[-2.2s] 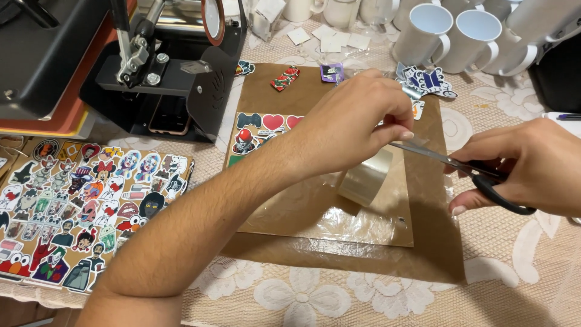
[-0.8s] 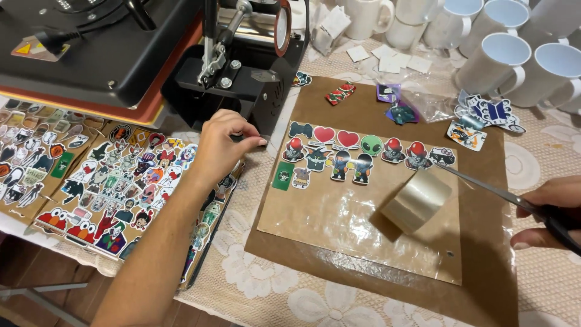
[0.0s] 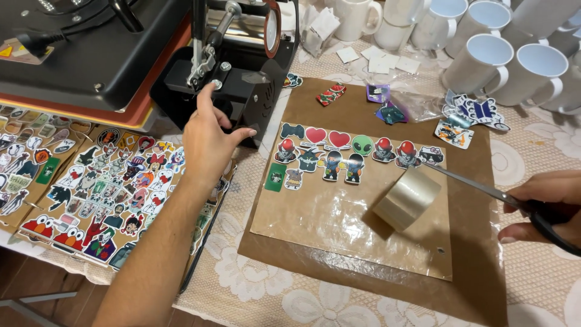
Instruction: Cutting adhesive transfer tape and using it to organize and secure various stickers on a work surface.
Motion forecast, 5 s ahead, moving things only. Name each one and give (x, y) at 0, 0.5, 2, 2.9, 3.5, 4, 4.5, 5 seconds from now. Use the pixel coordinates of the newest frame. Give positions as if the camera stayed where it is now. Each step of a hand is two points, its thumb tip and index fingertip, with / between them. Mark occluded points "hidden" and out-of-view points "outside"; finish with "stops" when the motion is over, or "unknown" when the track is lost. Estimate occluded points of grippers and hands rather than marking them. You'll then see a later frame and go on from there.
black-handled scissors: (511, 201) (505, 205) (497, 224) (496, 211) (501, 213) (493, 215) (500, 209) (490, 233)
left hand: (254, 132)/(212, 84) (430, 194)/(445, 152) (448, 184)/(441, 182) (254, 128)/(243, 133) (249, 120)/(232, 102) (407, 201)/(425, 154) (431, 183)/(429, 182) (439, 185)/(435, 183)
right hand: (502, 240)/(509, 210) (494, 226)/(510, 206) (481, 264)/(507, 236) (483, 249)/(499, 225) (491, 256)/(508, 229) (484, 238)/(505, 222) (529, 209)/(541, 235) (470, 272)/(526, 262)

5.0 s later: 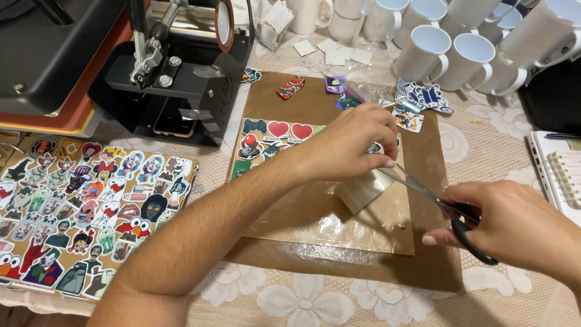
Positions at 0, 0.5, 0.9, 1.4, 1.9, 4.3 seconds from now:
black-handled scissors: (441, 203) (438, 204) (439, 201) (436, 194) (434, 195) (480, 222)
roll of clear tape: (365, 188) (366, 188) (469, 185) stops
left hand: (394, 164)/(390, 162) (396, 163)/(392, 162) (403, 148)/(396, 149) (204, 94)/(189, 95) (212, 102)/(195, 82) (208, 149)/(209, 135)
right hand: (427, 241)/(472, 225) (417, 238)/(463, 221) (427, 230)/(456, 219) (422, 226)/(446, 211) (423, 225)/(444, 209) (442, 228)/(452, 203)

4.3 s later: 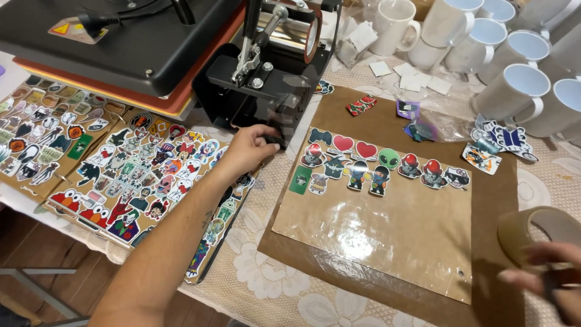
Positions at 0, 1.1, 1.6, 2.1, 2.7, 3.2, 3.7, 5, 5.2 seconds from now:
black-handled scissors: (550, 282) (498, 246) stops
small strip of clear tape: (278, 144) (403, 247) (406, 250) (407, 247) (410, 248) (410, 256) (412, 258) (413, 250) (408, 253)
left hand: (277, 147)/(279, 135) (397, 247)/(394, 247) (396, 251)/(392, 249) (399, 250)/(396, 244) (402, 247)/(412, 231) (405, 248)/(405, 250) (409, 267)/(418, 252) (394, 251)/(399, 218) (398, 253)/(400, 221)
right hand: (504, 277)/(520, 253) (424, 272)/(432, 231) (418, 255)/(418, 250) (425, 249)/(420, 248) (416, 253)/(413, 249) (410, 258)/(409, 257) (411, 260)/(409, 257) (417, 262)/(422, 252) (415, 261)/(421, 256)

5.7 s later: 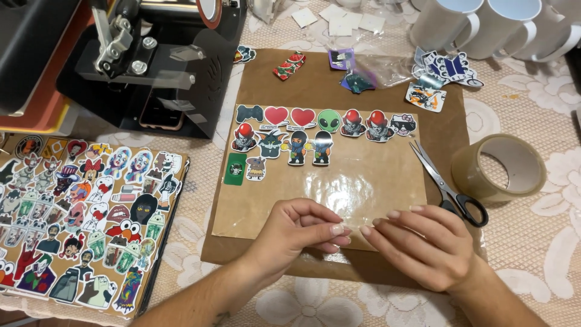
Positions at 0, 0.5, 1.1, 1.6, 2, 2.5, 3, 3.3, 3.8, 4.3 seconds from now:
black-handled scissors: (447, 189) (447, 189) (447, 189) (447, 189) (447, 189) (447, 189) (447, 189) (447, 189) (447, 190) (451, 206)
small strip of clear tape: (356, 228) (368, 235) (356, 231) (358, 233) (354, 233) (354, 225) (357, 217) (350, 215) (345, 210) (356, 213)
left hand: (341, 229)/(340, 223) (338, 228)/(347, 210) (349, 237)/(350, 226) (353, 249)/(354, 222) (347, 239)/(352, 228) (341, 229)/(347, 218) (344, 226)/(348, 214) (342, 223)/(342, 214) (332, 212)/(338, 207) (343, 218)/(344, 208)
right hand: (375, 234)/(367, 231) (379, 237)/(373, 232) (363, 243)/(366, 236) (361, 241)/(363, 232) (360, 241)/(360, 230) (363, 236)/(364, 227) (370, 229)/(365, 211) (370, 222)/(356, 214) (452, 223)/(448, 203) (464, 240)/(459, 191)

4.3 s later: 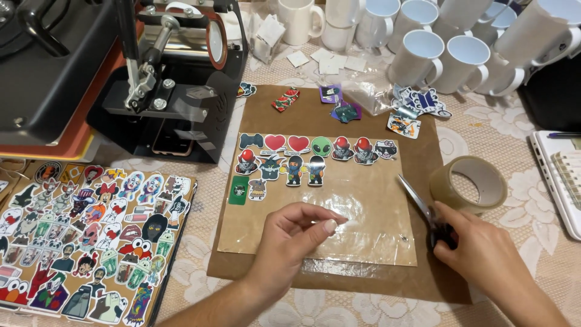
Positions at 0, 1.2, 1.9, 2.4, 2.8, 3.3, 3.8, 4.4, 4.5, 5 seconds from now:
black-handled scissors: (430, 218) (386, 272) (375, 251) (420, 228) (410, 218) stops
small strip of clear tape: (345, 221) (371, 241) (344, 216) hidden hidden hidden hidden hidden hidden hidden
dark teal square sticker: (406, 111) (406, 111) (406, 111) (406, 111) (406, 111) (400, 112) (432, 125) stops
purple and teal stickers: (346, 112) (346, 112) (346, 112) (346, 112) (346, 112) (346, 112) (335, 112) (341, 126) stops
left hand: (334, 225)/(335, 217) (350, 238)/(357, 234) (359, 232)/(353, 222) (294, 218)/(286, 188) (323, 250)/(321, 201) (319, 255)/(318, 207) (318, 247)/(309, 200) (315, 243)/(305, 198) (316, 245)/(305, 197) (287, 229)/(252, 196)
right hand: (444, 248)/(437, 204) (355, 287)/(370, 277) (392, 252)/(386, 242) (445, 252)/(429, 231) (423, 116)/(421, 107) (403, 118)/(413, 111) (349, 116)/(331, 108) (333, 115)/(333, 111) (318, 100)/(318, 98) (239, 93)/(248, 84)

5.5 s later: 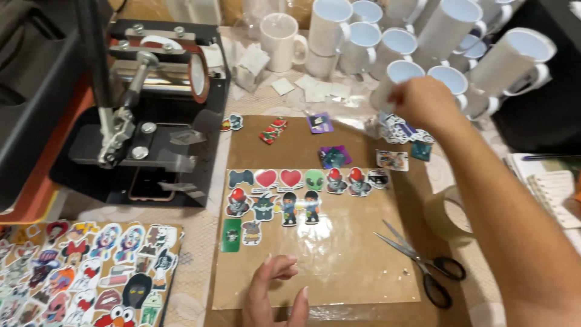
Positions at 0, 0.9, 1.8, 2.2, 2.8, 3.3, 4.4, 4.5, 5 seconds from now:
clear plastic bag: (374, 114) (349, 115) stops
pile of assorted stickers: (401, 130) (397, 126) (328, 305) (337, 313) stops
navy and white logo sticker: hidden hidden (358, 253) (368, 302) (368, 302) hidden hidden hidden hidden
navy and white logo sticker: hidden hidden (328, 282) (328, 280) (368, 270) hidden hidden hidden hidden
pink cartoon sticker with white back: hidden hidden hidden hidden (339, 286) (345, 291) (348, 302) stops
left hand: (302, 289)/(269, 255) (299, 277)/(261, 242) (314, 280)/(285, 225) (315, 274)/(271, 220) (318, 276)/(284, 223) (321, 283)/(305, 235) outside outside outside
right hand: (403, 109)/(391, 103) (393, 137)/(401, 127) (348, 265)/(340, 257) (358, 270)/(354, 246) (369, 275)/(353, 260) (344, 309)/(336, 288) (380, 305)/(372, 308) (384, 312)/(372, 313) (378, 313)/(367, 314)

